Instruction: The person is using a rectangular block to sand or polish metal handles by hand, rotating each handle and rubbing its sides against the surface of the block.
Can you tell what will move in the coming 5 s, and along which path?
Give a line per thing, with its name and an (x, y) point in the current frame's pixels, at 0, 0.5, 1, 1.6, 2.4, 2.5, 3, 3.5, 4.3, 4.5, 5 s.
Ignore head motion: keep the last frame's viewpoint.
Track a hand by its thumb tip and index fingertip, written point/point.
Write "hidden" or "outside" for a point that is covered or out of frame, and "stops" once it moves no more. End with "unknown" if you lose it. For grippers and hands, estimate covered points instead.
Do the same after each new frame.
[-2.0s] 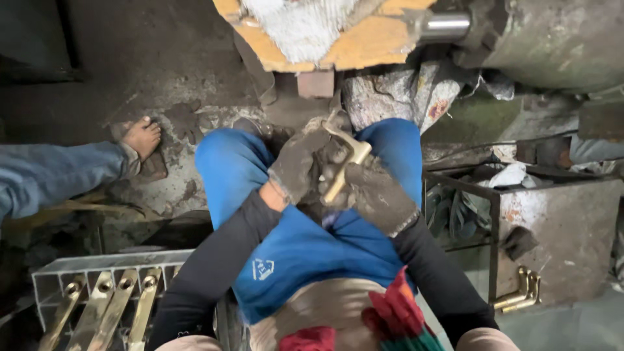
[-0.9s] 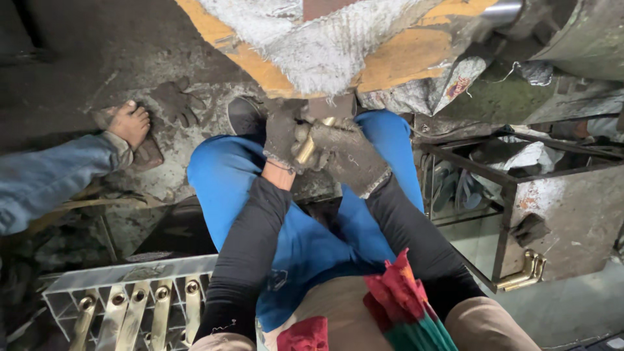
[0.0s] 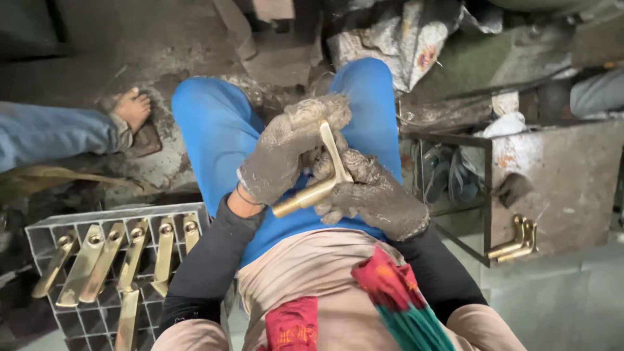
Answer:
brass L-shaped lever handle: (330, 177) (321, 145) (250, 78) (260, 71) (284, 70) (285, 62) (304, 158) (286, 152) (268, 75) stops
left hand: (321, 133)/(346, 123) (275, 150)/(269, 120) (214, 46)/(224, 50) (238, 51)/(246, 48) (276, 60)/(273, 62) (280, 53)/(278, 57) (247, 132)/(254, 117) (245, 173)/(245, 157) (235, 71)/(235, 68) (237, 67)/(233, 64) (239, 67)/(237, 69)
right hand: (337, 193)/(320, 160) (323, 157)/(311, 143) (275, 69)/(271, 64) (281, 60)/(273, 60) (295, 52)/(291, 44) (295, 39)/(287, 41) (328, 127)/(328, 110) (293, 107)/(285, 98) (254, 73)/(249, 80) (266, 75)/(272, 71) (265, 67)/(270, 58)

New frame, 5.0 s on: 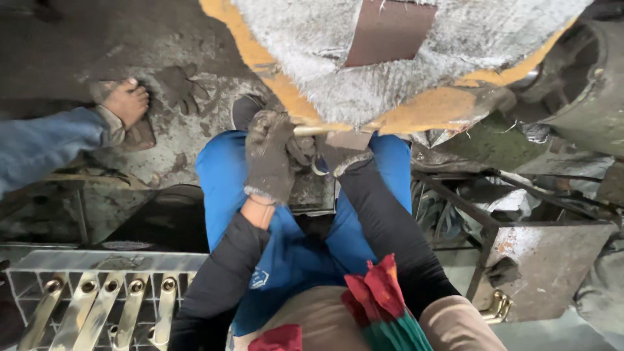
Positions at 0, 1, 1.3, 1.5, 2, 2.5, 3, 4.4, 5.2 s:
brass L-shaped lever handle: (312, 130) (425, 321) (381, 272) (349, 230) (329, 111) (341, 107) (386, 252) (340, 111) (330, 111)
dark rectangular block: (502, 272) (502, 272) (502, 272) (518, 255) (370, 191) (464, 237) (510, 260) (508, 282) (508, 282)
left hand: (287, 125)/(284, 126) (399, 311)/(408, 286) (388, 269)/(394, 249) (356, 237)/(352, 223) (318, 128)/(315, 119) (330, 127)/(323, 115) (386, 254)/(394, 238) (333, 122)/(334, 112) (328, 128)/(326, 119)
right hand: (309, 113)/(314, 99) (478, 312)/(463, 291) (450, 275)/(444, 260) (504, 237)/(502, 239) (359, 196)/(372, 197) (389, 172)/(402, 164) (496, 242)/(509, 250) (338, 146)/(329, 135) (336, 147)/(341, 159)

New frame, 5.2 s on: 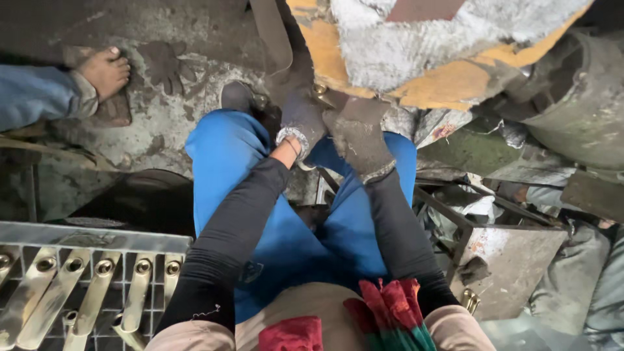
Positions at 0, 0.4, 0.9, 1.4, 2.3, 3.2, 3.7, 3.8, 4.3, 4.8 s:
brass L-shaped lever handle: (326, 98) (315, 91) (316, 92) (317, 94) (347, 161) (321, 90) (357, 220) (354, 209) (342, 100) (319, 87)
left hand: (320, 118)/(319, 110) (307, 97)/(308, 92) (323, 110)/(319, 100) (310, 98)/(306, 91) (333, 154)/(334, 142) (315, 93)/(315, 86) (348, 198)/(357, 183) (347, 189)/(355, 173) (334, 107)/(333, 105) (303, 79)/(308, 75)
right hand: (332, 124)/(335, 137) (319, 121)/(311, 117) (330, 117)/(336, 138) (316, 120)/(314, 121) (344, 196)/(346, 183) (322, 104)/(316, 107) (341, 251)/(345, 229) (343, 237)/(346, 218) (346, 119)/(343, 109) (319, 107)/(318, 121)

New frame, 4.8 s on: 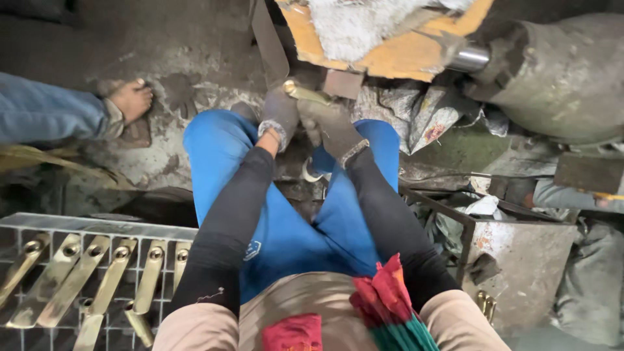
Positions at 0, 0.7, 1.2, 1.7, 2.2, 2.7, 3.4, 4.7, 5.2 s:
brass L-shaped lever handle: (306, 94) (353, 217) (338, 109) (317, 88) (374, 156) (399, 204) (329, 100) hidden hidden
dark rectangular block: (482, 268) (511, 252) (437, 181) (350, 99) (519, 247) (509, 257) stops
left hand: (294, 92)/(299, 88) (363, 213)/(361, 214) (368, 138)/(352, 131) (348, 120)/(335, 118) (422, 189)/(402, 172) (411, 231)/(414, 210) (307, 80)/(330, 102) (309, 93)/(324, 108) (310, 83)/(329, 95)
right hand: (304, 105)/(304, 118) (486, 239)/(484, 243) (453, 195)/(474, 181) (337, 122)/(348, 106) (494, 230)/(509, 229) (381, 204)/(388, 188) (327, 95)/(330, 88) (336, 112)/(342, 109) (335, 119)/(337, 110)

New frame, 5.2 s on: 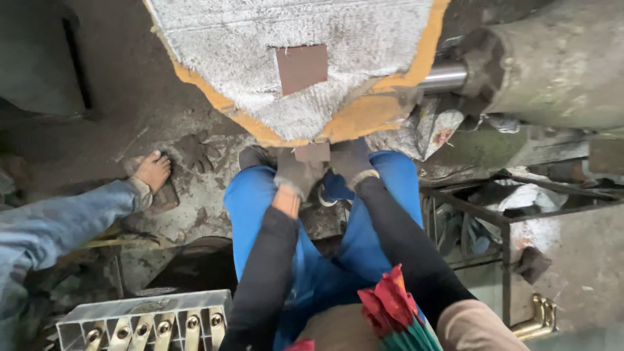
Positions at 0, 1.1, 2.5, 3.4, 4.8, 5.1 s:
brass L-shaped lever handle: hidden (352, 176) (310, 152) hidden (364, 261) (331, 181)
left hand: (289, 126)/(310, 132) (318, 203)/(324, 194) (324, 170)/(325, 164) (324, 163)/(326, 162) (363, 288)/(369, 270) (307, 185)/(330, 197)
right hand: (323, 151)/(324, 141) (351, 190)/(346, 191) (323, 152)/(318, 144) (332, 152)/(327, 144) (367, 236)/(375, 219) (337, 171)/(336, 154)

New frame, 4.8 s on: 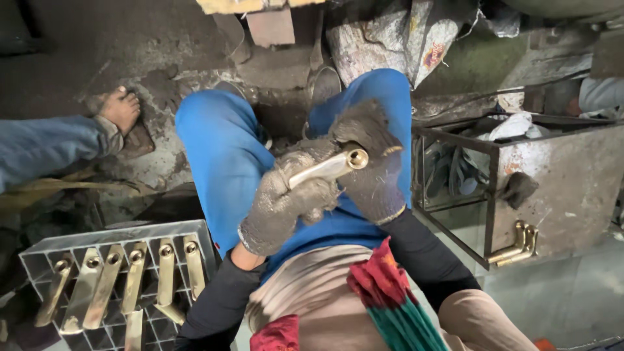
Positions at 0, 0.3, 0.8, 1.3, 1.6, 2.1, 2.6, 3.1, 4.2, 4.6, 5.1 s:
brass L-shaped lever handle: (328, 168) (296, 94) (288, 78) (281, 63) (337, 157) (329, 148) (278, 70) (292, 57) (287, 150) (291, 91) hidden
dark rectangular block: (518, 189) (518, 189) (518, 189) (518, 189) (518, 189) (518, 189) (518, 189) (518, 189) (518, 189) (533, 139) (294, 62)
left hand: (320, 183)/(330, 172) (264, 84)/(293, 105) (245, 51)/(267, 56) (245, 49)/(268, 56) (299, 168)/(308, 162) (302, 164)/(309, 155) (240, 46)/(273, 67) (249, 45)/(275, 45) (314, 175)/(326, 169) (319, 132)/(318, 125) (314, 103)/(317, 99)
right hand: (334, 151)/(342, 130) (306, 90)/(305, 72) (283, 60)/(287, 45) (291, 72)/(292, 61) (338, 139)/(344, 123) (326, 134)/(334, 105) (292, 68)/(295, 65) (304, 63)/(302, 57) (446, 164)/(451, 165) (483, 139)/(499, 135) (276, 76)/(310, 80)

